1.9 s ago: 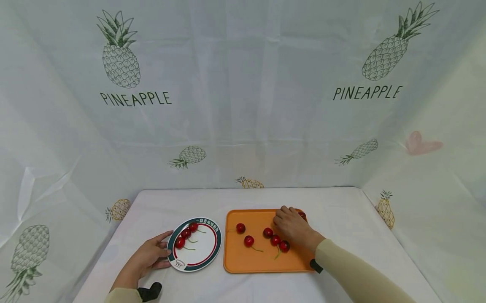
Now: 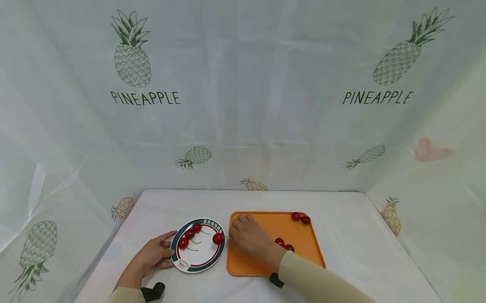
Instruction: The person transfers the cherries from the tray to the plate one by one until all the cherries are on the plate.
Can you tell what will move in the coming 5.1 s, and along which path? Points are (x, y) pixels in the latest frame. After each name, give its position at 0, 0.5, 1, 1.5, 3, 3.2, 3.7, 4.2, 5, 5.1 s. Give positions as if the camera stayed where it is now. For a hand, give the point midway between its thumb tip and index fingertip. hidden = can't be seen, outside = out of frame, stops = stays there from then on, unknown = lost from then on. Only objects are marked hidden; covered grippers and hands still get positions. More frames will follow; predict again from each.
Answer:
red cherry with stem: (218, 239) (190, 251) (185, 253) stops
right hand: (232, 240) (205, 252) (198, 252) (196, 258) (229, 235) (246, 227) (283, 221) (308, 227) (295, 239) (292, 243)

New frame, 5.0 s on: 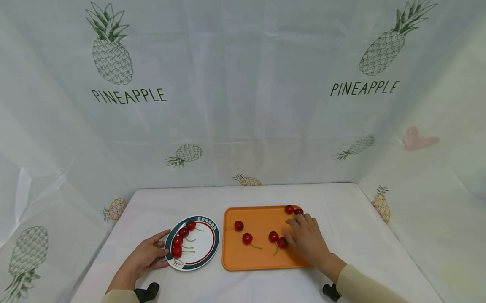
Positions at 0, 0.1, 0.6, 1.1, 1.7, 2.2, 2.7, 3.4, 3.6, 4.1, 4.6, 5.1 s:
red cherry with stem: (282, 242) (282, 242) (284, 239) (286, 237) (286, 237) (286, 237) (285, 237) (273, 224) (261, 222) (217, 227) (188, 254) (187, 257)
right hand: (288, 232) (285, 236) (282, 247) (299, 244) (300, 240) (299, 241) (300, 241) (289, 230) (277, 227) (232, 230) (203, 250) (199, 252)

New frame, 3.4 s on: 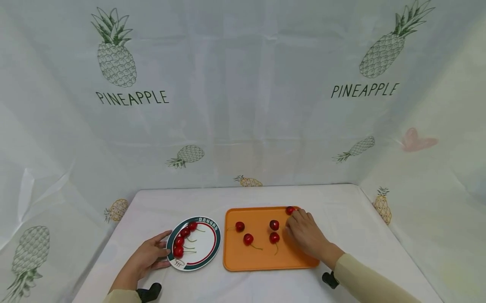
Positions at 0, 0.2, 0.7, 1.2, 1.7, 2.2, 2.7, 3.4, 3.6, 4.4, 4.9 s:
red cherry with stem: (274, 225) (262, 222) (219, 228) (189, 254) stops
right hand: (290, 231) (278, 228) (233, 231) (205, 250) (201, 252) (201, 250) (221, 240) (281, 249) (281, 254) (292, 246) (291, 245)

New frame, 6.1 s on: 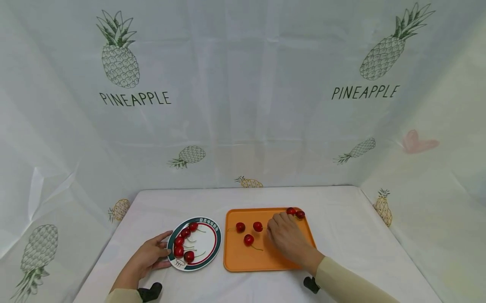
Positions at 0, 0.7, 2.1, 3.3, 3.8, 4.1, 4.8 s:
red cherry with stem: (257, 226) (222, 230) (189, 243) stops
right hand: (271, 234) (234, 234) (201, 246) (243, 239) (262, 252) stops

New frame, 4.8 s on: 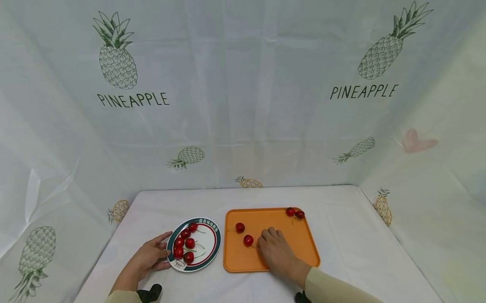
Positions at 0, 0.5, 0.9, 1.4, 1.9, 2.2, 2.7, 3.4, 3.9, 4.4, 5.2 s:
red cherry with stem: (248, 241) (251, 236) (249, 232) (230, 229) (205, 230) (198, 231) (197, 233) stops
right hand: (261, 253) (267, 248) (264, 244) (245, 239) (219, 239) (211, 242) (209, 244) (207, 246) (211, 241) (230, 235) (247, 249)

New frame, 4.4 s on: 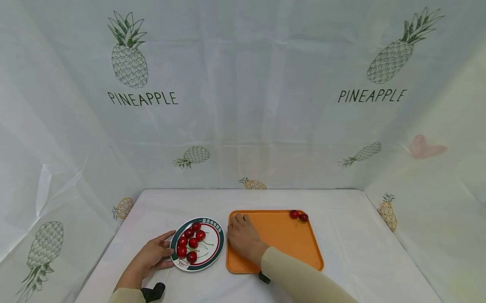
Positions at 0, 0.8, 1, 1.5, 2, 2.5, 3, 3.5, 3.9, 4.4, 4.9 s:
red cherry with stem: (243, 229) (243, 229) (243, 229) (243, 231) (242, 231) (234, 224) (213, 223) (207, 225) stops
right hand: (233, 236) (250, 250) (253, 249) (256, 245) (256, 241) (247, 233) (224, 229) (217, 233) (215, 236) (216, 235) (254, 226)

